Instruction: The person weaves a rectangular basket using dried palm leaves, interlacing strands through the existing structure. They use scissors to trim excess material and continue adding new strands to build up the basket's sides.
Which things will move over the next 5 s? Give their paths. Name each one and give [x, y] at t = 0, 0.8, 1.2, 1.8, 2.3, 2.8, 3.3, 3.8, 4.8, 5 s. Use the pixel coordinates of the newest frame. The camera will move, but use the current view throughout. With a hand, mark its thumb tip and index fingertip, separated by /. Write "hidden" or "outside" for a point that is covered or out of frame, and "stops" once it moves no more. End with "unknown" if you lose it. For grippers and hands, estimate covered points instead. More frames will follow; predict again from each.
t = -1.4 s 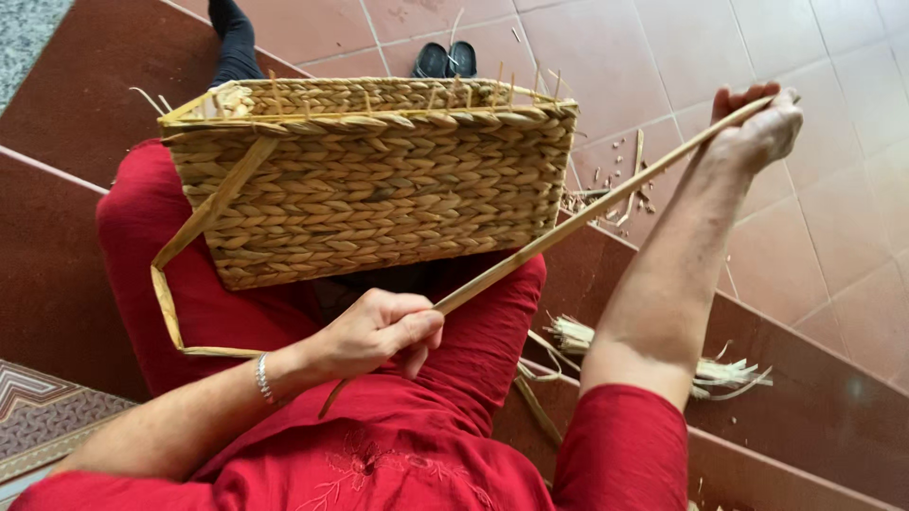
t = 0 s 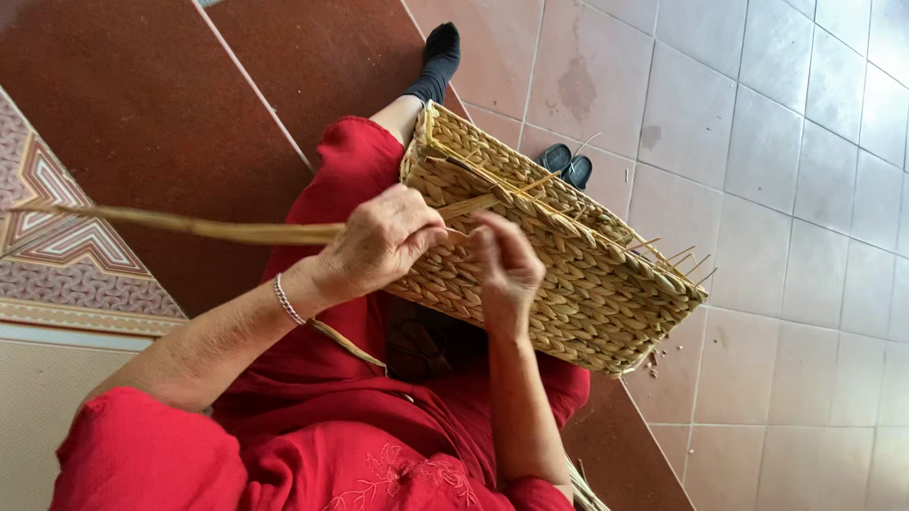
rectangular woven basket: [547, 263] [534, 246] [533, 248] [529, 243] [529, 248] [531, 245] [532, 244] [528, 241] stops
long dried palm leaf strand: [241, 231] [301, 103] [310, 103] [294, 109] [299, 107] [316, 102] [280, 94] [280, 69] [288, 139] [311, 117]
bent dried palm leaf strand: [324, 328] [324, 328] [324, 328] [337, 253] [363, 136] [327, 123] [302, 159] [354, 136] [256, 77] [276, 79]
left hand: [446, 232]/[435, 224] [487, 187]/[488, 176] [485, 185]/[484, 173] [419, 149]/[418, 139] [477, 176]/[471, 167] [471, 185]/[472, 179] [422, 134]/[412, 134] [383, 119]/[366, 120] [427, 188]/[436, 158] [475, 149]/[471, 134]
right hand: [478, 235]/[477, 221] [491, 205]/[491, 201] [501, 173]/[502, 173] [486, 191]/[485, 168] [497, 177]/[498, 175] [485, 165]/[488, 161] [473, 171]/[477, 171] [477, 158]/[483, 163] [476, 172]/[477, 164] [476, 169]/[480, 160]

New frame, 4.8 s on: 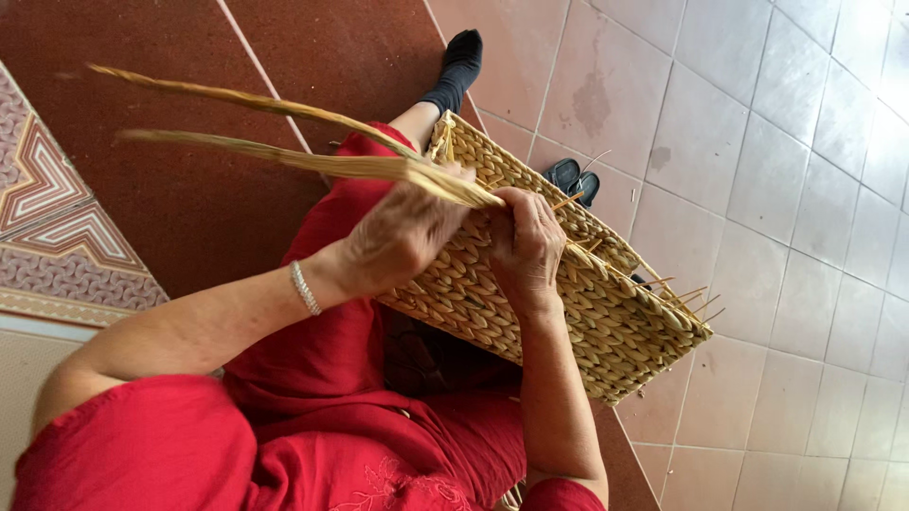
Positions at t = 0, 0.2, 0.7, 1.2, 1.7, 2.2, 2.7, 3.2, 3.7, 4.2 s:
rectangular woven basket: [537, 273] [537, 270] [537, 267] [536, 264] [534, 262] [532, 256] [532, 257] [528, 257] [526, 253] [523, 244]
long dried palm leaf strand: [313, 162] [336, 138] [317, 164] [287, 176] [267, 179] [265, 169] [264, 169] [257, 155] [254, 153] [249, 155]
bent dried palm leaf strand: [291, 108] [309, 108] [330, 188] [315, 178] [321, 199] [325, 193] [324, 193] [290, 205] [285, 102] [399, 233]
left hand: [450, 223]/[462, 194] [498, 182]/[495, 167] [460, 215]/[475, 202] [445, 180]/[463, 167] [452, 169]/[439, 162] [470, 179]/[436, 164] [458, 167]/[443, 159] [358, 197]/[345, 198] [151, 17]/[166, 26] [429, 201]/[449, 174]
right hand: [496, 204]/[499, 197] [497, 202]/[502, 194] [487, 183]/[494, 179] [474, 196]/[477, 185] [482, 189]/[498, 174] [487, 186]/[495, 174] [480, 171]/[482, 167] [470, 179]/[470, 172] [456, 205]/[463, 172] [464, 205]/[466, 172]

